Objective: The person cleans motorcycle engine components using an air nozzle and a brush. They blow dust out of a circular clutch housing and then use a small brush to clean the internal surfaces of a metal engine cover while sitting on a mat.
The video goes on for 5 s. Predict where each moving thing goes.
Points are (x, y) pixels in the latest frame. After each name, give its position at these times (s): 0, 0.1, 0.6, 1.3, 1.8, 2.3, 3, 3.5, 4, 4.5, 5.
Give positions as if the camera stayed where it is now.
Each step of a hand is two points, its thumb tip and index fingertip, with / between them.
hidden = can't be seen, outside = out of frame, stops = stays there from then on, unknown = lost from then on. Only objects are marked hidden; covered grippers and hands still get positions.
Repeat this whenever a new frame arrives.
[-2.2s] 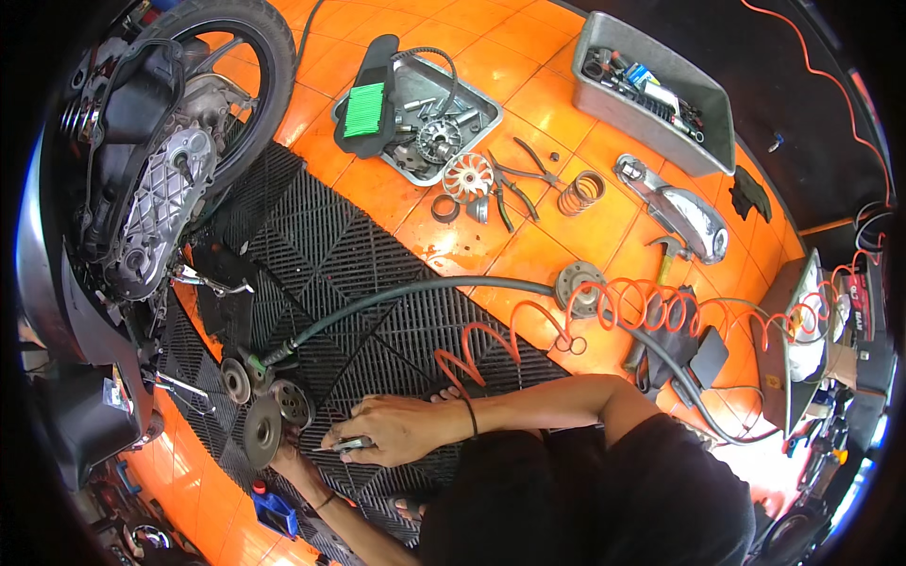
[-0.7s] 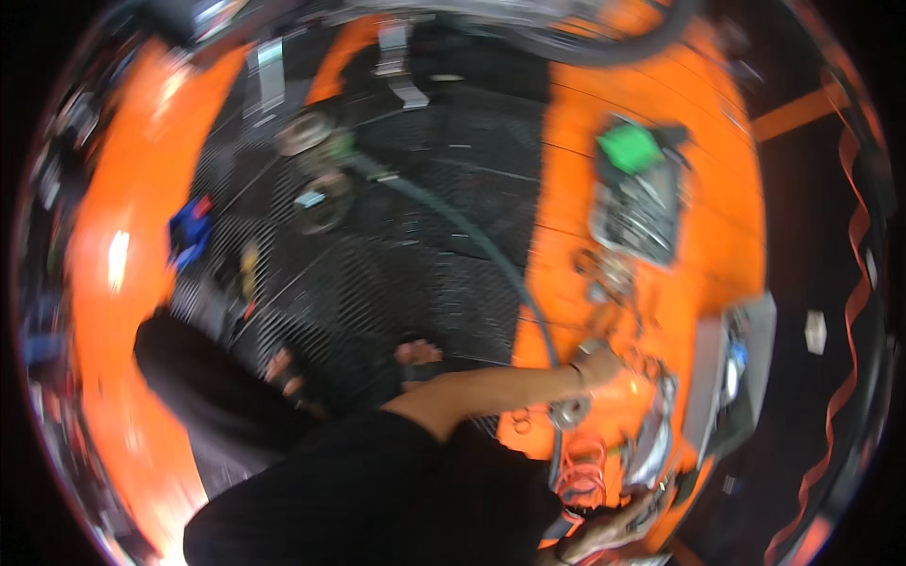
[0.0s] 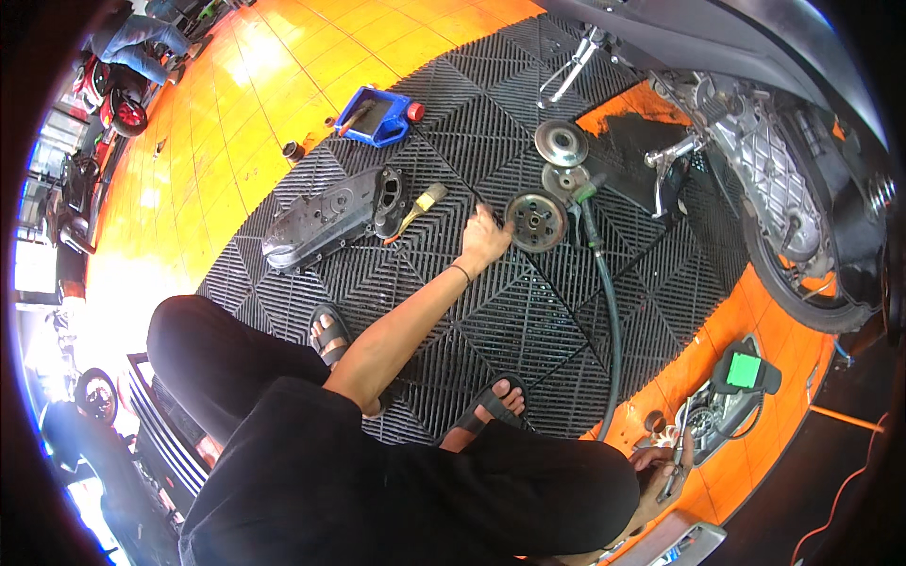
metal air blow gun: (675, 464) (685, 457) (750, 422) (414, 253) (451, 248) (477, 251) (514, 229) (540, 220) (534, 226) (460, 244) (499, 222)
round clutch bell with holes: (535, 221) (522, 219) (491, 220) (460, 204) (478, 209) (482, 215) (506, 203) (507, 217) (491, 206) (450, 192) (430, 183)
orange coiled air hose: hidden hidden hidden (418, 405) (470, 407) (507, 416) (506, 419) (529, 407) (508, 414) (464, 411) (495, 412)
left hand: (513, 224)/(488, 214) (510, 229)/(488, 226) (481, 214)/(499, 202) (457, 174)/(487, 172) (464, 186)/(489, 183) (473, 177)/(509, 190) (545, 239)/(509, 167) (542, 261)/(518, 173) (535, 238)/(506, 164) (428, 180)/(482, 169) (414, 176)/(483, 157)
right hand: (672, 462)/(687, 428) (681, 461)/(698, 422) (746, 402)/(753, 355) (395, 254)/(409, 235) (435, 247)/(448, 229) (459, 248)/(472, 226) (490, 230)/(508, 214) (522, 216)/(536, 200) (506, 226)/(520, 216) (442, 248)/(454, 229) (478, 223)/(494, 203)

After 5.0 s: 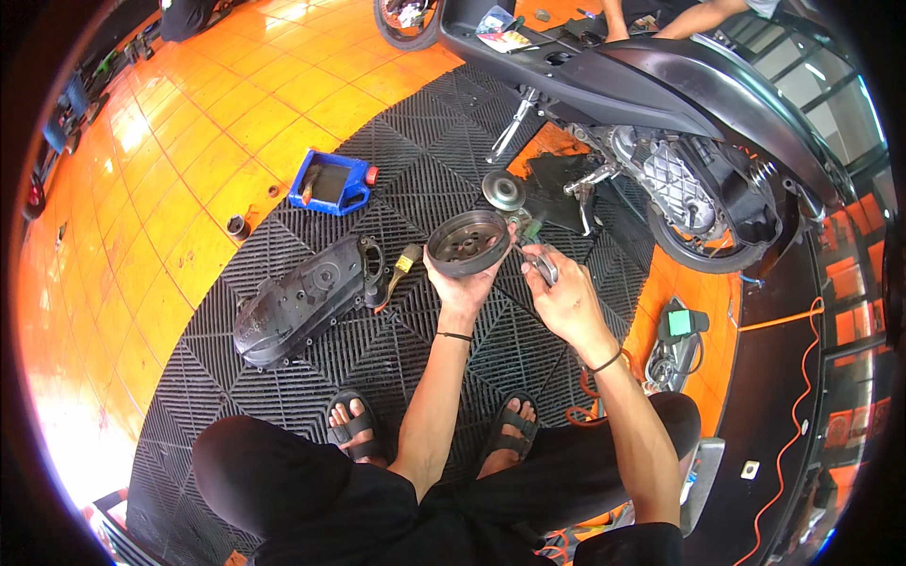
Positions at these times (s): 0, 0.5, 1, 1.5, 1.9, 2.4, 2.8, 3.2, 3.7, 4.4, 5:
metal air blow gun: (542, 266) (539, 271) (534, 275) (552, 270) (583, 262) (546, 276) (563, 267) (548, 276) (546, 256) (521, 286) (515, 266)
round clutch bell with holes: (469, 243) (461, 245) (487, 245) (516, 252) (528, 257) (458, 248) (486, 248) (458, 249) (491, 264) (483, 266) (468, 268)
orange coiled air hose: (586, 396) (588, 399) (587, 399) (595, 399) (609, 393) (608, 389) (607, 386) (594, 395) (590, 394) (599, 391) (596, 375)
left hand: (425, 238)/(482, 215) (420, 236)/(477, 214) (512, 262)/(460, 213) (536, 276)/(503, 215) (552, 283)/(517, 217) (411, 246)/(457, 218) (442, 237)/(496, 215) (416, 239)/(476, 215) (450, 236)/(500, 233) (457, 229)/(493, 236) (451, 232)/(482, 240)
right hand: (530, 269)/(530, 252) (523, 278)/(521, 267) (520, 280)/(516, 265) (540, 273)/(540, 258) (565, 265)/(562, 254) (532, 281)/(530, 269) (550, 270)/(550, 257) (530, 283)/(527, 271) (522, 260)/(520, 246) (508, 297)/(505, 286) (497, 271)/(491, 261)

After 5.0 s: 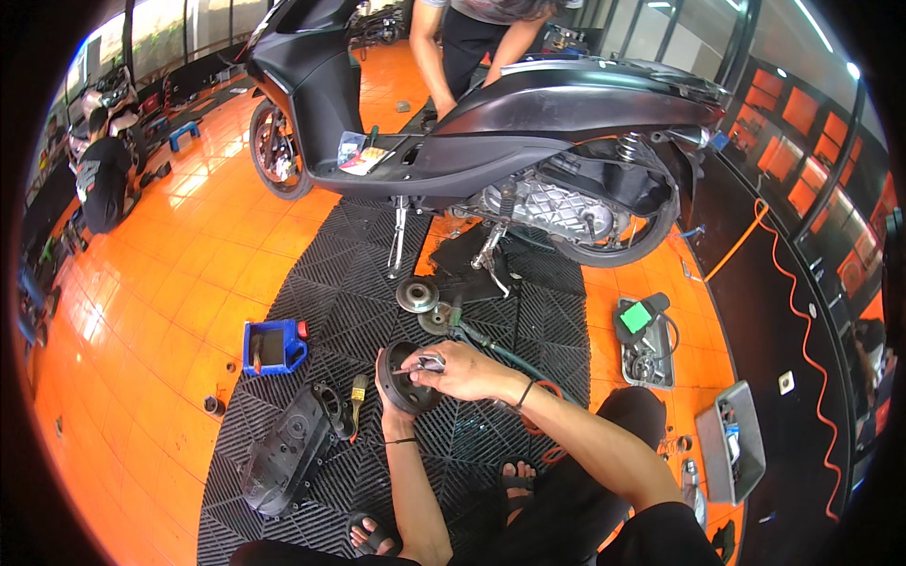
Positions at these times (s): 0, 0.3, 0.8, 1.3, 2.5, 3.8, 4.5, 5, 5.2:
metal air blow gun: (429, 364) (437, 352) (444, 355) (440, 371) (420, 385) (442, 371) (459, 382) (448, 389) (445, 384)
round clutch bell with holes: (406, 376) (406, 381) (407, 384) (403, 386) (368, 394) (385, 384) (413, 387) (410, 390) (401, 387)
orange coiled air hose: (545, 417) (556, 419) (559, 419) (556, 423) (559, 412) (554, 433) (531, 435) (509, 442) (500, 446)
left hand: (379, 353)/(406, 349) (371, 353)/(401, 346) (374, 351)/(415, 346) (373, 353)/(412, 347) (356, 373)/(379, 349) (341, 364)/(386, 349) (380, 350)/(425, 348) (378, 352)/(421, 351) (368, 354)/(409, 346)
right hand: (414, 375)/(410, 367) (425, 360)/(423, 346) (432, 369)/(433, 358) (428, 387)/(428, 378) (412, 400)/(408, 394) (434, 384)/(435, 375) (446, 401)/(442, 396) (435, 408)/(428, 405) (429, 402)/(420, 397)

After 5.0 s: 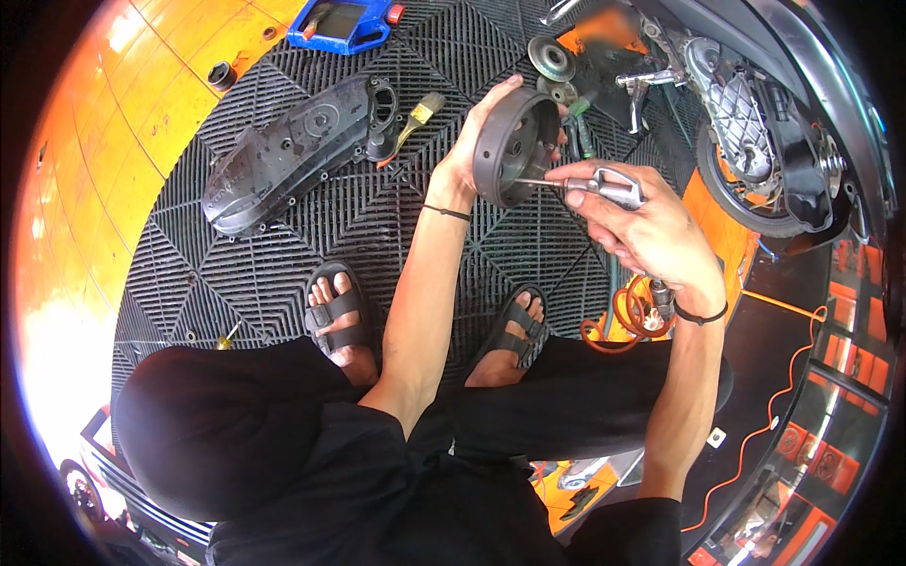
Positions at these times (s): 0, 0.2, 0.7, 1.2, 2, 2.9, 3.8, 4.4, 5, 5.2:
metal air blow gun: (606, 187) (617, 180) (623, 165) (633, 170) (613, 163) (600, 186) (584, 150) (545, 156) (548, 146) (551, 140)
round clutch bell with holes: (517, 147) (507, 136) (506, 125) (507, 85) (601, 91) outside hidden hidden hidden hidden
orange coiled air hose: (633, 311) (627, 312) (628, 312) (633, 317) (637, 316) (625, 319) (637, 313) (631, 290) (659, 270) (655, 268)
left hand: (510, 77)/(566, 113) (495, 71)/(565, 98) (508, 77)/(567, 100) (502, 74)/(535, 108) (486, 79)/(530, 103) (463, 94)/(499, 80) (473, 82)/(468, 120) (464, 82)/(461, 116) (469, 84)/(472, 117) (472, 84)/(478, 117)
right hand: (574, 197)/(556, 185) (579, 186)/(561, 168) (592, 167)/(583, 150) (596, 175)/(589, 156) (590, 167)/(585, 144) (569, 192)/(559, 166) (549, 174)/(535, 147) (530, 164)/(524, 143) stops

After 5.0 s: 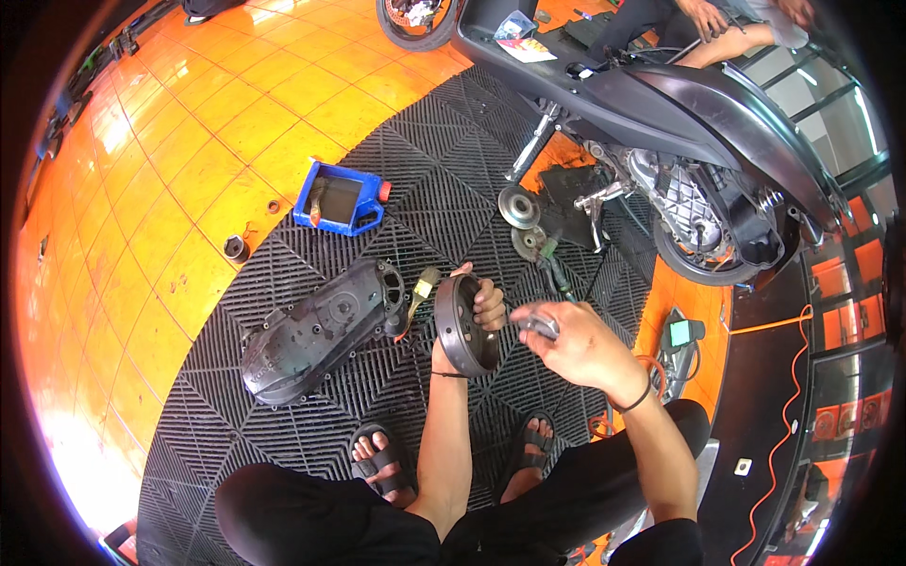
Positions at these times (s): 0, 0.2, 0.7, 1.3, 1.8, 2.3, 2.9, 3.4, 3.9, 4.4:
metal air blow gun: (538, 325) (539, 322) (538, 329) (543, 312) (625, 201) hidden hidden (721, 363) (740, 327) (749, 286)
round clutch bell with holes: (467, 325) (471, 323) (472, 324) (474, 318) (517, 297) (602, 365) (612, 383) (620, 384) (629, 384) (629, 384)
orange coiled air hose: (630, 392) (627, 392) (622, 399) (620, 414) (624, 369) (624, 381) (631, 391) (710, 403) (689, 399) (686, 377)
left hand: (464, 267)/(473, 301) (466, 267)/(477, 300) (465, 265)/(482, 293) (457, 268)/(479, 286) (501, 250)/(520, 264) (596, 327)/(591, 345) (605, 355)/(599, 367) (604, 361)/(598, 359) (427, 271)/(411, 257) (483, 283)/(474, 278)
right hand: (526, 346)/(519, 328) (527, 343)/(519, 324) (528, 338)/(522, 322) (515, 335)/(501, 317) (594, 265)/(615, 217) (750, 382)/(742, 350) (730, 387)/(743, 354) (713, 350)/(722, 308) (729, 312)/(723, 277) (739, 268)/(732, 240)

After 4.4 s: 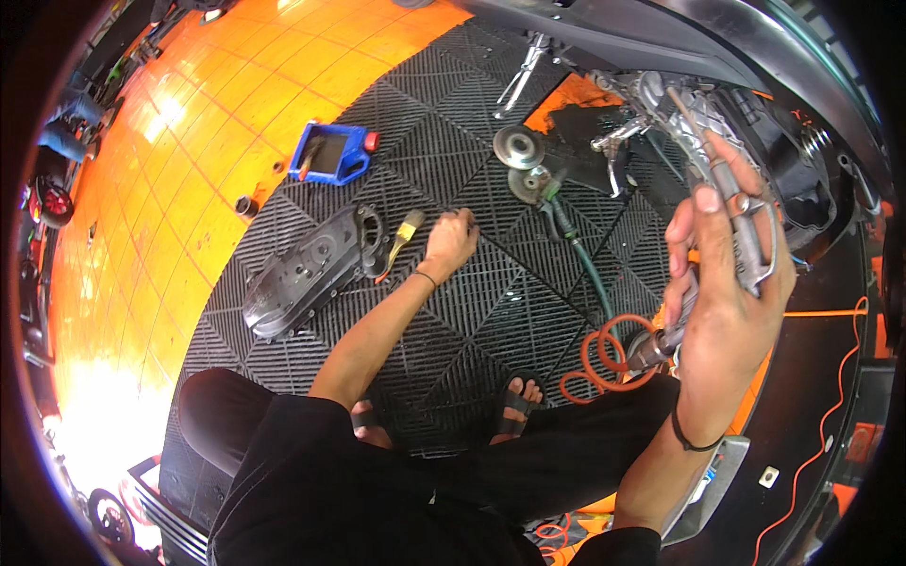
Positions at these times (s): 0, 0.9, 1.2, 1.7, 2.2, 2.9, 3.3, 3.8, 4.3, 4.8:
metal air blow gun: (739, 219) (658, 243) (511, 289) (487, 294) (514, 273) (524, 272) (518, 283) (513, 290) (527, 274) (533, 271)
toothed metal pulley disc: (529, 183) (476, 200) (466, 209) (476, 252) (492, 227) (506, 244) (484, 236) (483, 248) (513, 232) (501, 251)
orange coiled air hose: (612, 357) (641, 363) (615, 377) (595, 381) (595, 396) (606, 393) (610, 387) (601, 393) (616, 387) (611, 388)
left hand: (476, 227)/(468, 223) (457, 207)/(448, 195) (421, 197)/(465, 179) (457, 214)/(492, 219) (466, 208)/(488, 209) (473, 216)/(530, 211) (454, 208)/(510, 199) (458, 203)/(497, 216) (491, 215)/(499, 209) (470, 224)/(523, 216)
right hand: (708, 181)/(707, 143) (632, 238)/(639, 203) (499, 291)/(503, 259) (476, 296)/(480, 273) (507, 277)/(514, 257) (507, 279)/(512, 261) (505, 290)/(508, 269) (497, 292)/(498, 272) (521, 280)/(529, 259) (521, 278)/(528, 258)

